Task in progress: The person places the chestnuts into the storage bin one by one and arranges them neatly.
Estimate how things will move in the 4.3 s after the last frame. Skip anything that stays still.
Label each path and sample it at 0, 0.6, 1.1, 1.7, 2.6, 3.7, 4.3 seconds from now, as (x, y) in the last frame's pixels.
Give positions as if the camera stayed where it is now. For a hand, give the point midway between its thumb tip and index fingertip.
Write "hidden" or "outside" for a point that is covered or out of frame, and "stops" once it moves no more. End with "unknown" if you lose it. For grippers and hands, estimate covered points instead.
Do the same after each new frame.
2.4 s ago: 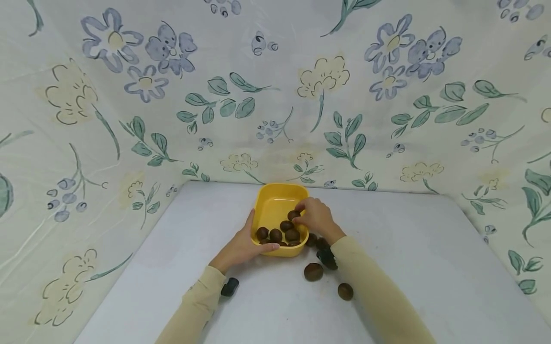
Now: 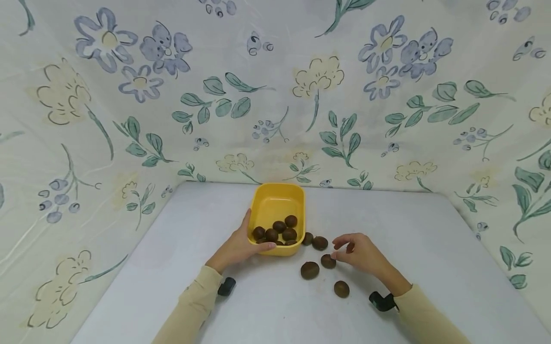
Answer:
brown chestnut: (328, 261) (329, 261) (328, 261) (329, 253) (321, 231) (288, 231) (284, 234)
right hand: (317, 250) (314, 260) (313, 261) (312, 253) (305, 231) (274, 229) (268, 234)

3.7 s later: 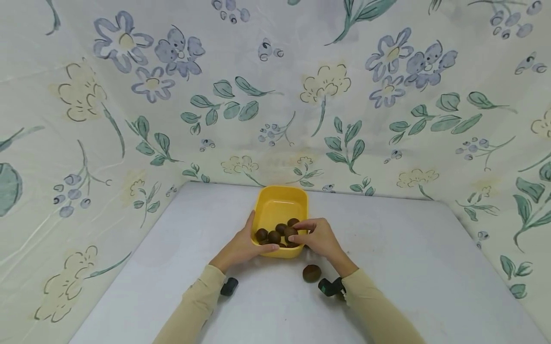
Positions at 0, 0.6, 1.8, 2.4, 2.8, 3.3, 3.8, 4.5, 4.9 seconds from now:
right hand: (277, 231) (271, 235) (271, 236) (274, 227) (298, 213) (313, 222) (310, 239) (306, 245) (308, 239)

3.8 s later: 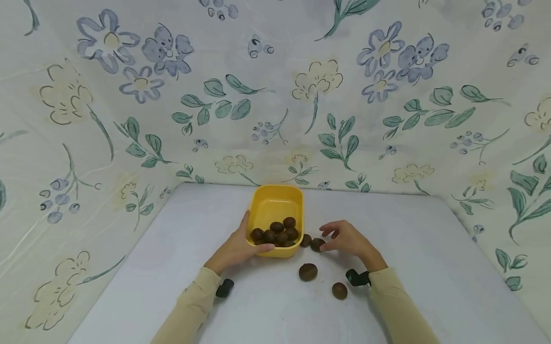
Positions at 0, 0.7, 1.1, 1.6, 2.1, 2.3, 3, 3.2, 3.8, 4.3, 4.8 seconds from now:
brown chestnut: (318, 245) (317, 244) (318, 238) (324, 221) (321, 210) (317, 207) (300, 203) (295, 205) (284, 213) (282, 217) (282, 218)
right hand: (305, 238) (302, 244) (303, 237) (308, 220) (308, 209) (305, 207) (288, 203) (283, 205) (272, 212) (269, 215) (269, 216)

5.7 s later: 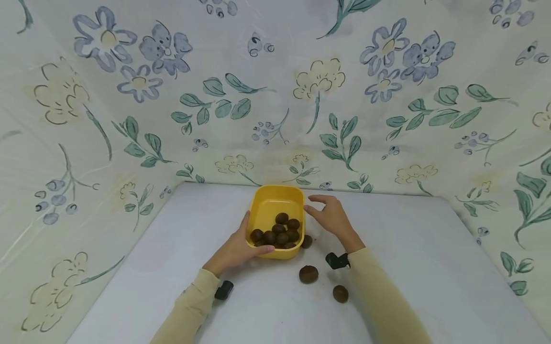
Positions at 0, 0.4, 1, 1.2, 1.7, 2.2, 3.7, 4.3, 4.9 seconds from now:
brown chestnut: (307, 242) (307, 242) (307, 242) (308, 241) (308, 240) (309, 235) (319, 219) (320, 209) (313, 201)
right hand: (291, 202) (300, 216) (294, 232) (293, 237) (290, 240) (290, 241) (303, 219) (304, 210) (298, 202)

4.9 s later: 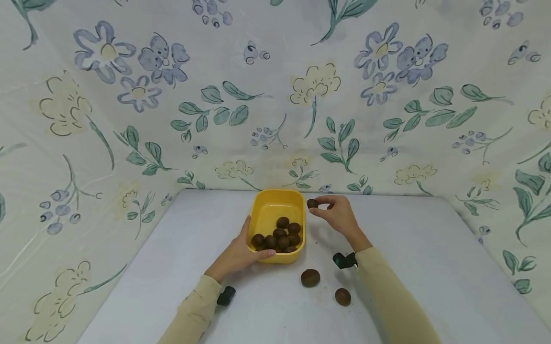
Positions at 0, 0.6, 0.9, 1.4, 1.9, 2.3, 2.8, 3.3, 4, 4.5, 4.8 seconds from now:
brown chestnut: (313, 204) (299, 206) (294, 210) (294, 215) (294, 215) (293, 218) (292, 219) stops
right hand: (297, 205) (284, 205) (279, 211) (278, 216) (281, 219) (281, 221) (280, 221) (277, 218) (299, 206) (322, 233) (330, 257)

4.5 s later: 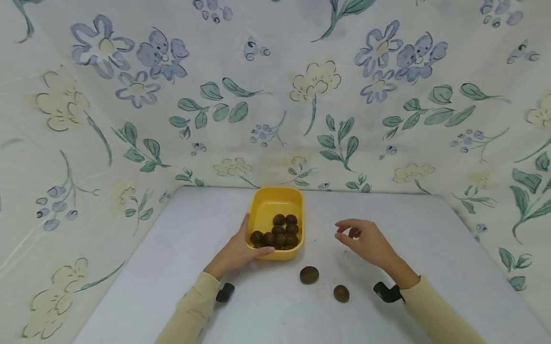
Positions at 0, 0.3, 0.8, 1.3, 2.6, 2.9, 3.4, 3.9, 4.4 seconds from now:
brown chestnut: (341, 293) (341, 293) (341, 293) (341, 294) (332, 250) (322, 231) (303, 208) (286, 194) (271, 199)
right hand: (321, 230) (329, 254) (325, 282) (324, 292) (318, 251) (309, 231) (290, 209) (273, 195) (258, 198)

